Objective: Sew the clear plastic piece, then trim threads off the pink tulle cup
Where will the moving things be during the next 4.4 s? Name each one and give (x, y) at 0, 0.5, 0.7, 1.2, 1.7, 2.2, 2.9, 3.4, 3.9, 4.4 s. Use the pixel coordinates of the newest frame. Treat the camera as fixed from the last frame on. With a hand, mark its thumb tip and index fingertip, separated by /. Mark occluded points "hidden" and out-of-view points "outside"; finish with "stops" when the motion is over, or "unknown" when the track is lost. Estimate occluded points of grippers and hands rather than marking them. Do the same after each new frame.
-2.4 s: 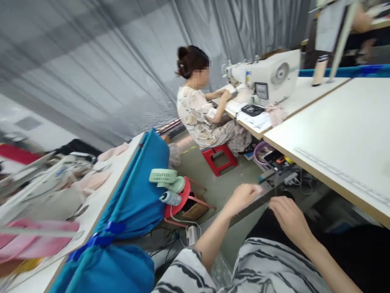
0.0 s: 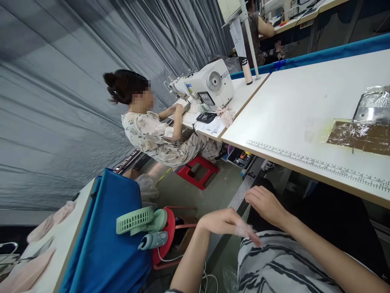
pale pink thread bundle: (241, 230) (224, 178) (235, 215) (217, 187) (240, 224) (212, 186) (215, 188) (232, 201) (243, 243) (223, 199)
left hand: (243, 217)/(251, 221) (230, 187)/(238, 183) (236, 207)/(247, 212) (229, 190)/(243, 190) (241, 216)/(248, 220) (225, 188)/(240, 185) (228, 193)/(240, 190) (236, 206)/(244, 205) (244, 238)/(252, 245) (236, 204)/(249, 205)
right hand: (247, 199)/(246, 203) (245, 197)/(243, 201) (244, 195)/(243, 200) (245, 198)/(243, 202) (243, 196)/(242, 201) (244, 197)/(244, 201) (245, 199)/(243, 204) (246, 205)/(245, 209) (249, 208)/(248, 213) (250, 210)/(249, 215)

